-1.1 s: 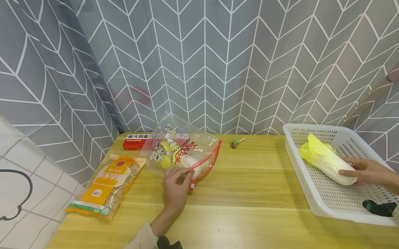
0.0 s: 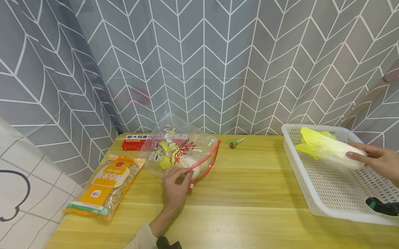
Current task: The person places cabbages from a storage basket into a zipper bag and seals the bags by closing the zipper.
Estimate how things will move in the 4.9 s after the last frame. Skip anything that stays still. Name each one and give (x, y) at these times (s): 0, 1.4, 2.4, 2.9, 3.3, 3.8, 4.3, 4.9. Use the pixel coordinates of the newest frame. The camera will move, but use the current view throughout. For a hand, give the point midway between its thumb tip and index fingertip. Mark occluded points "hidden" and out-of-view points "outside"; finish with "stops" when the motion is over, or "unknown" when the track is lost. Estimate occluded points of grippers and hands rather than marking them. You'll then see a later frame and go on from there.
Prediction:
yellow-green napa cabbage: (330, 148) (261, 128) (240, 157) (239, 156) (239, 155) (244, 146) (240, 149) (239, 146)
left hand: (190, 171) (189, 171) (185, 170) (185, 170) (185, 169) (185, 166) (189, 162) (187, 160)
right hand: (350, 146) (278, 130) (254, 159) (250, 161) (249, 159) (256, 151) stops

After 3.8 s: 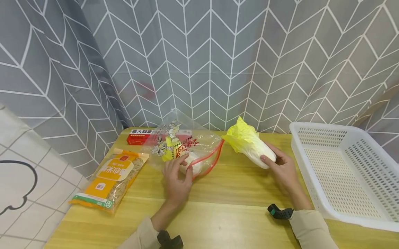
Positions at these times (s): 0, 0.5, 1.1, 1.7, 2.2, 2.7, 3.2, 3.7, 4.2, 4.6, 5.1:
yellow-green napa cabbage: (249, 144) (245, 147) (245, 144) (230, 171) (223, 171) (221, 171) (229, 153) (221, 154) (218, 158) (218, 152) (213, 153)
left hand: (188, 162) (193, 159) (191, 157) (187, 155) (186, 153) (186, 153) (188, 155) (184, 152) (183, 152) (185, 153) (187, 155)
right hand: (262, 150) (259, 153) (261, 151) (247, 169) (239, 171) (236, 169) (243, 155) (236, 158) (232, 164) (231, 159) (224, 161)

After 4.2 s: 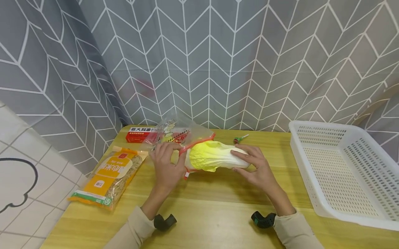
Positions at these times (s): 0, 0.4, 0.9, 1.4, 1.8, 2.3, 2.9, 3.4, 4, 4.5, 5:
yellow-green napa cabbage: (217, 156) (217, 150) (212, 151) (206, 149) (201, 145) (198, 142) (201, 141) (193, 135) (188, 134) (190, 136) (195, 139)
left hand: (182, 150) (184, 151) (186, 153) (187, 153) (189, 153) (190, 154) (191, 155) (192, 155) (193, 155) (196, 156) (201, 158)
right hand: (231, 162) (230, 158) (223, 160) (214, 157) (209, 153) (208, 151) (214, 152) (206, 147) (204, 143) (206, 143) (211, 147)

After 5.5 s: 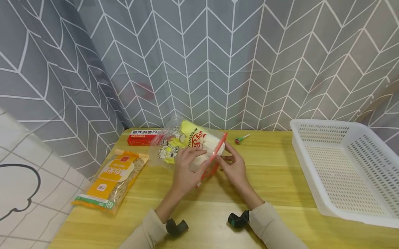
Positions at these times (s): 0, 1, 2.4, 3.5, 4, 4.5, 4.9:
yellow-green napa cabbage: (203, 138) (206, 141) (214, 145) (217, 148) (217, 152) (217, 162) (216, 168)
clear Toy Story zipper bag: (189, 146) (191, 150) (202, 162) (223, 169) (226, 172) (226, 178) (228, 186)
yellow-green napa cabbage: (187, 157) (190, 159) (209, 165) (230, 168) (234, 171) (238, 176) (240, 183)
left hand: (206, 157) (187, 148) (200, 157) (200, 156) (203, 162) (205, 169) (207, 173)
right hand: (219, 150) (228, 163) (238, 183) (262, 161) (263, 156) stops

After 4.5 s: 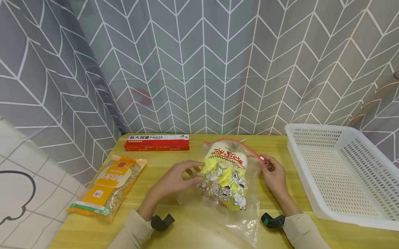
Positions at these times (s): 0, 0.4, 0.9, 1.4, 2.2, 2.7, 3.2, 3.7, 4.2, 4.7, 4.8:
yellow-green napa cabbage: (214, 166) (213, 172) (214, 174) (214, 176) (213, 176) (213, 176) (212, 176) (208, 175) (201, 157) (202, 145) (201, 151)
clear Toy Story zipper bag: (223, 182) (226, 190) (228, 193) (230, 194) (231, 194) (231, 194) (231, 194) (226, 191) (219, 168) (213, 152) (212, 155)
yellow-green napa cabbage: (236, 180) (238, 186) (240, 188) (241, 189) (242, 189) (243, 189) (242, 189) (237, 184) (229, 166) (227, 156) (225, 161)
left hand: (202, 173) (205, 177) (209, 179) (205, 172) (199, 161) (201, 163) (200, 162) (194, 152) (178, 136) (168, 127) (168, 128)
right hand: (259, 159) (257, 159) (257, 159) (256, 160) (257, 159) (256, 160) (258, 162) (258, 156) (261, 139) (259, 126) (258, 127)

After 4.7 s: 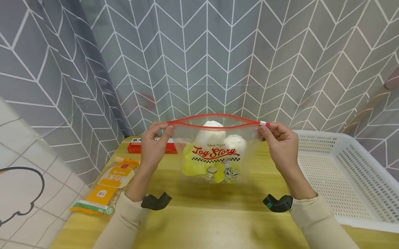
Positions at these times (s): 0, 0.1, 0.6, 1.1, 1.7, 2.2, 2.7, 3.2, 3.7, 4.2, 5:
yellow-green napa cabbage: (204, 147) (204, 152) (203, 158) (202, 161) (200, 162) (200, 161) (201, 162) (204, 163) (206, 166) stops
clear Toy Story zipper bag: (215, 153) (214, 156) (214, 158) (212, 161) (210, 161) (210, 162) (211, 161) (212, 162) (214, 164) stops
yellow-green napa cabbage: (228, 157) (226, 162) (229, 166) (227, 169) (225, 168) (224, 169) (225, 169) (226, 171) (227, 173) stops
left hand: (173, 129) (172, 129) (171, 131) (169, 134) (169, 134) (169, 134) (168, 128) (211, 121) (236, 126) (242, 133) (241, 133)
right hand: (258, 130) (257, 131) (258, 131) (251, 135) (251, 131) (250, 130) (250, 129) (249, 130) (246, 131) stops

